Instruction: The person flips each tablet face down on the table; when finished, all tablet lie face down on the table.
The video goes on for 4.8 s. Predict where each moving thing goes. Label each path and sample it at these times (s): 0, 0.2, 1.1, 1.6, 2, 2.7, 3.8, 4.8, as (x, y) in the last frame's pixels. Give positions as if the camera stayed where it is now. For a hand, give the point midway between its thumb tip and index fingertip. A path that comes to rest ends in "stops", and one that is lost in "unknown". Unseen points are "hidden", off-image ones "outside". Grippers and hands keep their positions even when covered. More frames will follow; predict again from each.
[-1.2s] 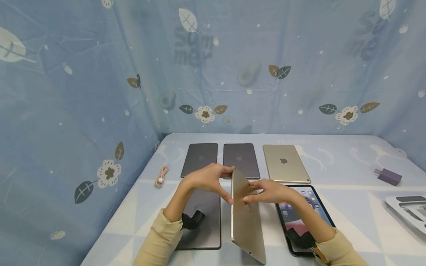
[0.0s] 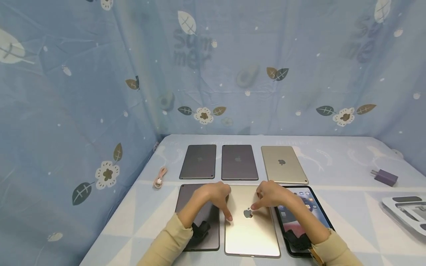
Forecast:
gray tablet with black-bezel screen: (303, 219) (303, 219) (303, 221) (304, 220) (307, 216) (320, 211) (320, 208) (295, 211)
left hand: (227, 212) (237, 211) (275, 219) (276, 221) (281, 221) (299, 222) (317, 198) (280, 191)
right hand: (255, 207) (255, 197) (303, 193) (308, 195) (313, 186) (325, 178) (318, 177) (295, 199)

